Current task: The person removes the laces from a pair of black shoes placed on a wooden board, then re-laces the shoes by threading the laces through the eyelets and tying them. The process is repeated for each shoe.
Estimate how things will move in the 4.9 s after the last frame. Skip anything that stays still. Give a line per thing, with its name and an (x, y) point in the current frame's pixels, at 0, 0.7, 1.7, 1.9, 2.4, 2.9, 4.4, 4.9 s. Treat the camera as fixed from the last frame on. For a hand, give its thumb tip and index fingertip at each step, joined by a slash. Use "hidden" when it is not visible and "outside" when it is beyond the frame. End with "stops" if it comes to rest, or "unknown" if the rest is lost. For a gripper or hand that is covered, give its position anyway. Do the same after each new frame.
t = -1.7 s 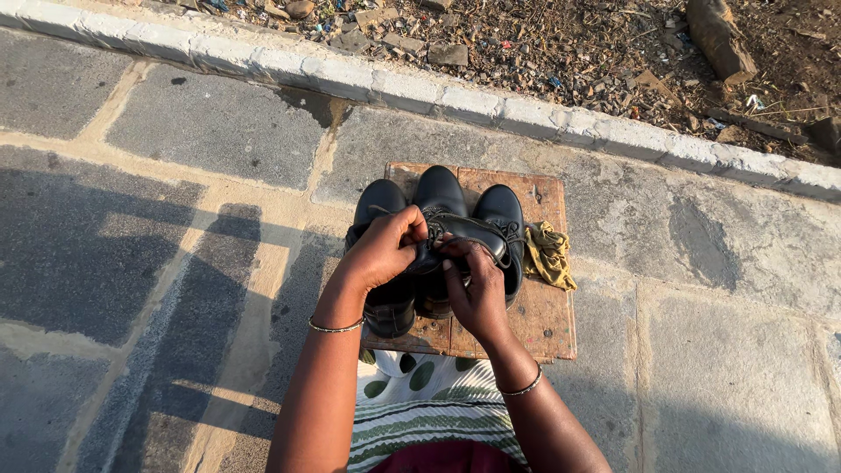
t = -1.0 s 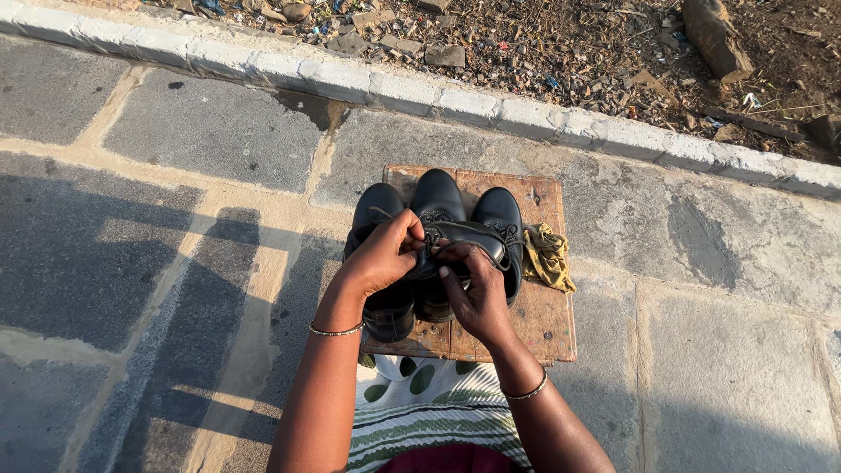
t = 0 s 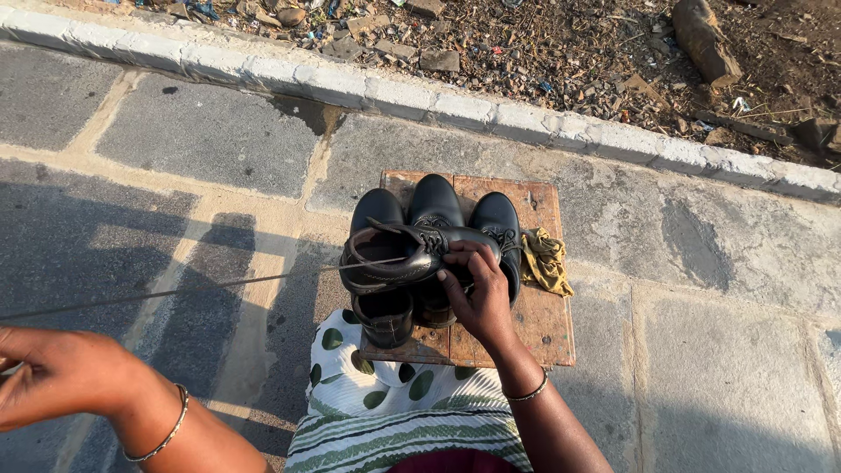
black leather shoe: (418, 256) (431, 251) (437, 260) stops
black shoelace: (394, 259) (432, 240) (433, 234) (436, 236) (435, 234) (438, 240) (428, 233) (456, 234)
left hand: outside/(23, 357) (381, 280)/(370, 249) (438, 254)/(411, 261) (452, 271)/(417, 274) (427, 284)/(416, 295) (281, 327)/(286, 331) (414, 238)/(410, 219) (447, 240)/(459, 230)
right hand: (443, 274)/(450, 259) (410, 296)/(392, 257) (455, 246)/(459, 232) (461, 264)/(468, 245) (491, 265)/(487, 254) (798, 338)/(761, 360) (442, 232)/(443, 223) (464, 242)/(472, 233)

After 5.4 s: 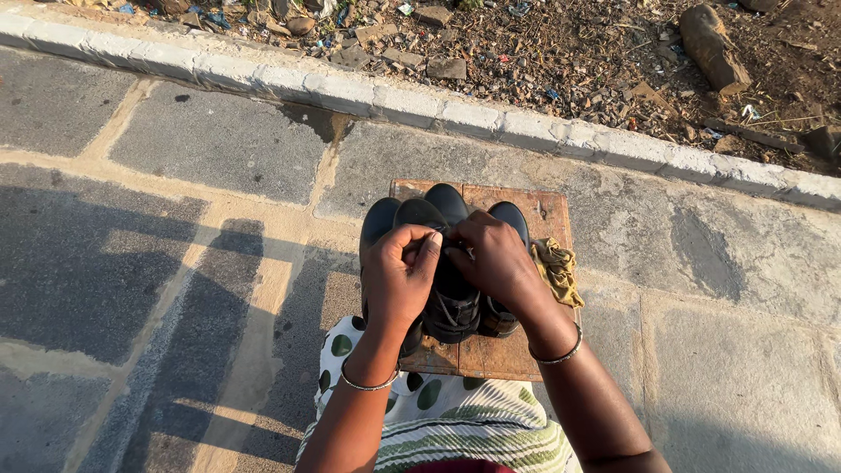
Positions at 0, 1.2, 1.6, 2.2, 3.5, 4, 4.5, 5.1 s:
black leather shoe: (442, 271) (444, 268) (455, 260) (476, 246) (475, 241) (458, 258) (452, 275) (452, 266)
black shoelace: (444, 239) (446, 234) (483, 231) (498, 231) (531, 237) (524, 240) (477, 240) (477, 246)
left hand: (438, 237)/(434, 241) (442, 240)/(435, 243) (417, 255)/(414, 248) (461, 258)/(448, 249) (448, 260)/(427, 246) (475, 299)/(454, 313) (436, 301)/(422, 280) (471, 361)/(475, 336)
right hand: (451, 254)/(452, 237) (454, 232)/(446, 235) (577, 220)/(569, 222) (592, 226)/(587, 226) (834, 321)/(817, 321) (757, 288)/(754, 288) (642, 267)/(651, 263) (483, 354)/(469, 319)

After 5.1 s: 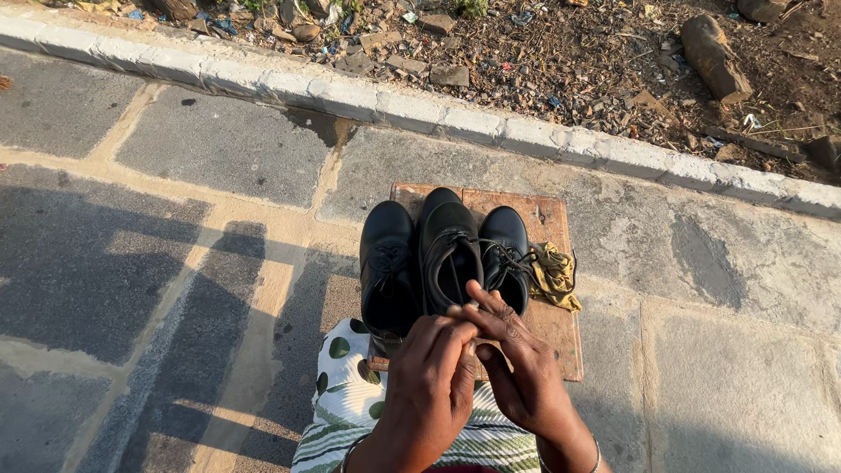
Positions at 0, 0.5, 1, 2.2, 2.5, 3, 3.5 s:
black shoelace: (476, 240) (483, 242) (446, 239) (453, 236) (455, 235) (423, 237) (445, 236)
left hand: (468, 353)/(472, 328) (452, 249)/(445, 242) (441, 247)/(438, 245) (445, 235)/(448, 240) (448, 238)/(446, 239) (245, 251)/(255, 242) (283, 258)/(279, 257)
right hand: (480, 347)/(466, 311) (540, 313)/(530, 304) (452, 239)/(445, 225) (464, 252)/(465, 243) (461, 251)/(469, 228) (487, 256)/(487, 241) (550, 239)/(539, 255)

